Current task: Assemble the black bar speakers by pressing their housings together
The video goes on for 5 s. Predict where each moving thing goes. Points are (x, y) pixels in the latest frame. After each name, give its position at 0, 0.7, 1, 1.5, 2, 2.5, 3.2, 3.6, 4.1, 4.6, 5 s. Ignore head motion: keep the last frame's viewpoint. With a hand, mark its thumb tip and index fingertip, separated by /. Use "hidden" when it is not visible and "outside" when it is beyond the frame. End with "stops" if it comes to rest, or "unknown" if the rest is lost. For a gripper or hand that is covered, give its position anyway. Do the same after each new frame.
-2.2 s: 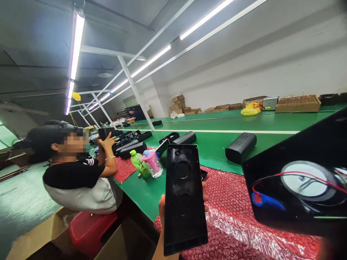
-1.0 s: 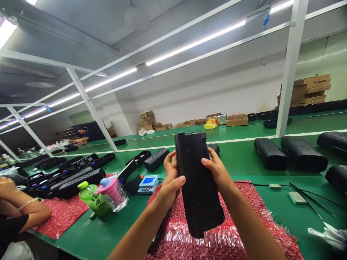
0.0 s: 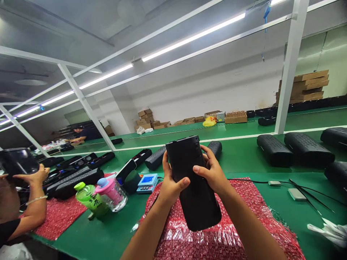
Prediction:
left hand: (188, 177)/(167, 151) (188, 175)/(165, 150) (190, 179)/(166, 150) (182, 174)/(169, 151) (183, 163)/(171, 151) (185, 165)/(172, 150) (186, 164)/(173, 150) (183, 164)/(172, 149) (184, 167)/(172, 149) (184, 167)/(171, 149) (176, 162)/(172, 144)
right hand: (192, 167)/(197, 146) (193, 167)/(198, 146) (194, 168)/(200, 146) (192, 165)/(198, 148) (193, 160)/(196, 150) (195, 160)/(198, 148) (195, 160)/(198, 148) (196, 160)/(200, 147) (198, 163)/(203, 146) (195, 163)/(201, 147) (197, 161)/(200, 148)

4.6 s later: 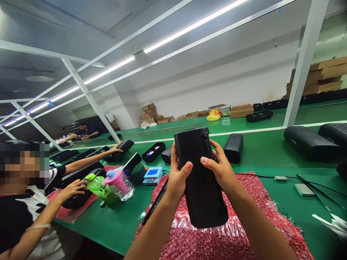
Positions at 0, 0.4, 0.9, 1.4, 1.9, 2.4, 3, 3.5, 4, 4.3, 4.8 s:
black speaker cover panel: (185, 181) (182, 176) (183, 163) (178, 183) (173, 190) (174, 190) (174, 188) stops
black speaker main housing: (202, 178) (197, 175) (197, 166) (189, 181) (183, 189) (184, 188) stops
left hand: (189, 160)/(176, 143) (181, 155)/(177, 137) (145, 143)/(148, 119) (181, 171)/(171, 158) (181, 187)/(166, 169) (184, 186)/(168, 169) (185, 190)/(170, 168) stops
right hand: (200, 157)/(206, 141) (203, 155)/(205, 142) (211, 152)/(215, 141) (185, 168)/(191, 156) (178, 180)/(185, 162) (180, 179)/(187, 162) (193, 166)/(190, 162) (185, 177)/(189, 161) (184, 190)/(191, 160) (186, 183)/(190, 161) (184, 180)/(191, 162)

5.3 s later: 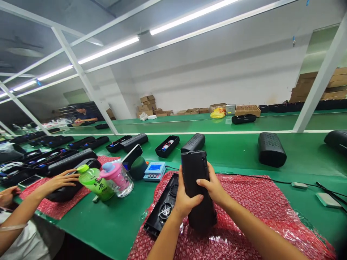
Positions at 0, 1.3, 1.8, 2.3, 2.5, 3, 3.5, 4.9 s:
right hand: (198, 180)/(202, 161) (197, 179)/(203, 161) (198, 181)/(203, 160) (198, 192)/(203, 159) stops

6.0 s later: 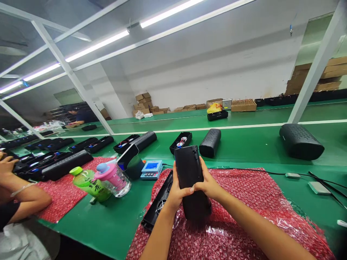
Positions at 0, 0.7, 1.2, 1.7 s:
black speaker cover panel: (182, 184) (185, 177) (204, 178) (226, 178)
black speaker main housing: (194, 183) (198, 175) (205, 177) (212, 179)
left hand: (194, 188)/(175, 163) (183, 178)/(177, 163) (219, 218)/(197, 183) (209, 204)/(197, 182)

